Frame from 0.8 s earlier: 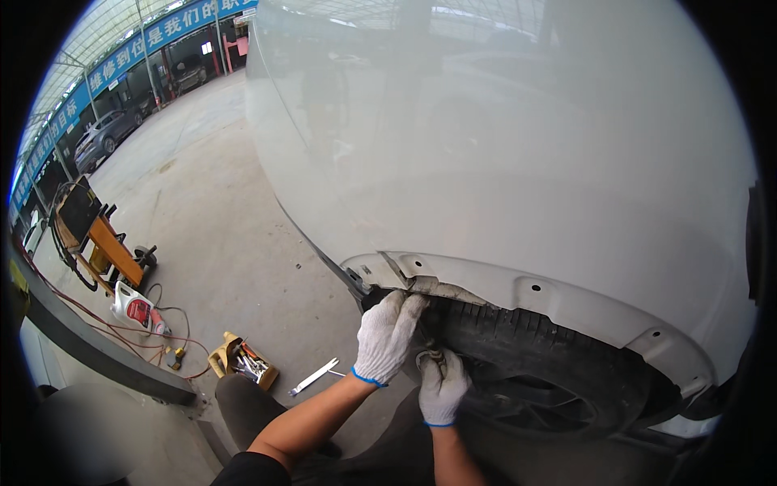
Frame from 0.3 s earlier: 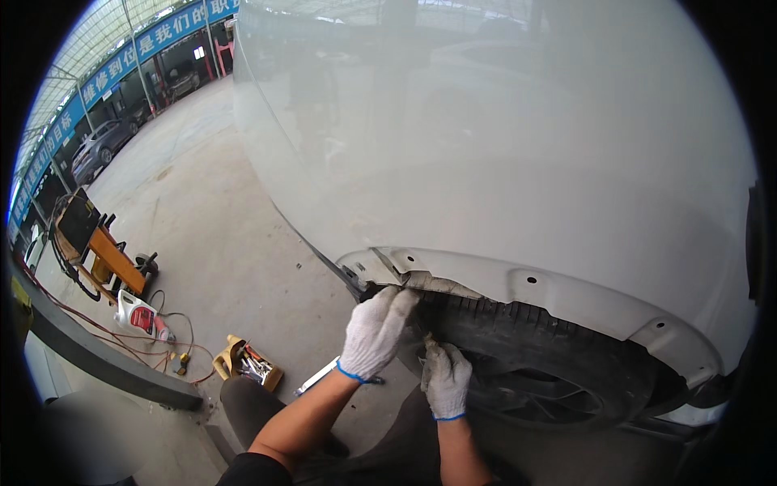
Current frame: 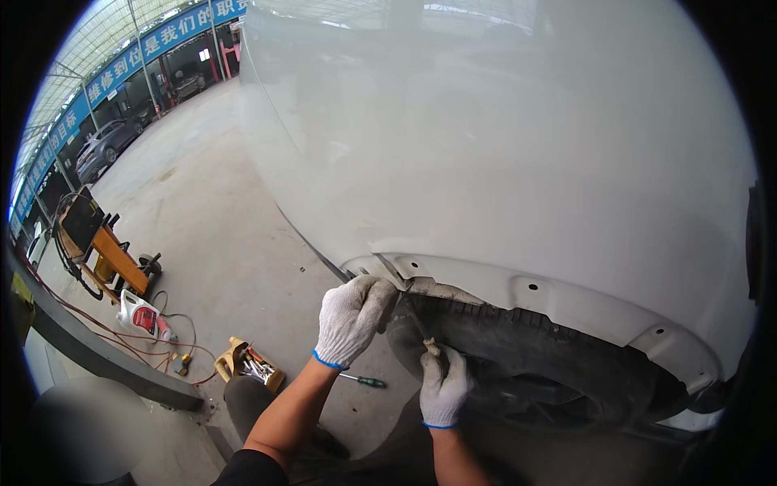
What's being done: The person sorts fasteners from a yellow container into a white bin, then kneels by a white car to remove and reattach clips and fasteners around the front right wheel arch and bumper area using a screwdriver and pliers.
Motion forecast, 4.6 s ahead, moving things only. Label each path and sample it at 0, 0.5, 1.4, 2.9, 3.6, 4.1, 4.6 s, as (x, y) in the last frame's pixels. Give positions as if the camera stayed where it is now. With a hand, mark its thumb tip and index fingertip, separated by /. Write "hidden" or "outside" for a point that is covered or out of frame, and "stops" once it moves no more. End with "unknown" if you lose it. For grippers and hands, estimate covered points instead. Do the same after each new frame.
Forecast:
screwdriver with yellowish handle and dark shaft: (429, 343) (427, 344) (446, 342) (435, 341) stops
left hand: (386, 283)/(387, 292) (386, 283)/(386, 295) (397, 283)/(403, 307) (390, 276)/(401, 295) (388, 278)/(401, 296) (387, 276)/(399, 299) (389, 279)/(414, 291)
right hand: (433, 354)/(439, 347) (431, 355)/(434, 348) (442, 353)/(441, 355) (439, 347)/(435, 363) (432, 348)/(440, 341) (427, 348)/(433, 343) (429, 343)/(431, 344)

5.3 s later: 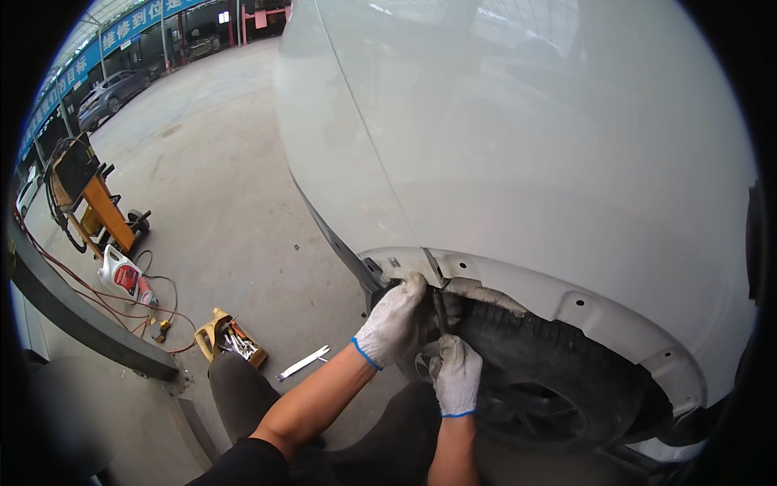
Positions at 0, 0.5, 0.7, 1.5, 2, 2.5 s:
screwdriver with yellowish handle and dark shaft: (443, 333) (443, 332) (438, 332) (333, 357) (243, 368) hidden
left hand: (417, 268)/(450, 286) (412, 268)/(451, 283) (410, 267)/(450, 283) (287, 317)/(289, 320) (187, 345)/(197, 343) (251, 336)/(257, 342)
right hand: (446, 337)/(434, 347) (444, 339)/(441, 340) (446, 338)/(430, 348) (335, 369)/(339, 370) (244, 378)/(252, 368) (395, 408)/(404, 404)

